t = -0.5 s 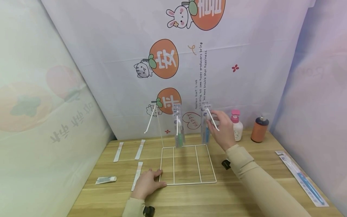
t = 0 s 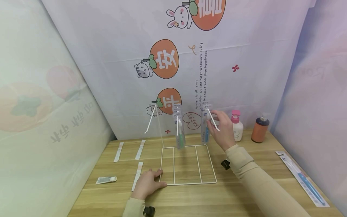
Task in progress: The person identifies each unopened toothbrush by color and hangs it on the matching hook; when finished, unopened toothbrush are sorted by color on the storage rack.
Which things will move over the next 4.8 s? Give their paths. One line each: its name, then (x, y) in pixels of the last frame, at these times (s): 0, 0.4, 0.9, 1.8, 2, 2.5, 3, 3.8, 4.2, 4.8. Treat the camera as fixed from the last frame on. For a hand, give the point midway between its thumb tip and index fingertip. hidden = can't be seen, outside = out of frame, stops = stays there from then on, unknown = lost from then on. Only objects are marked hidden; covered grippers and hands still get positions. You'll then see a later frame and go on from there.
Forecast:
packaged blue toothbrush: (301, 178) (301, 178) (301, 178) (301, 178) (301, 178) (301, 178) (299, 178) (295, 177) (284, 176) (255, 160)
right hand: (212, 117) (212, 117) (214, 119) (274, 144) (286, 151) (290, 161) unknown

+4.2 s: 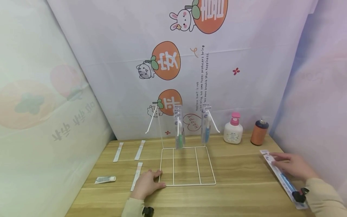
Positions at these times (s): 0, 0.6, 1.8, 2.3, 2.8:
packaged blue toothbrush: (283, 178) (254, 161) (216, 147) (210, 135) (209, 131)
right hand: (274, 158) (252, 141) (218, 135) (214, 124) (213, 122)

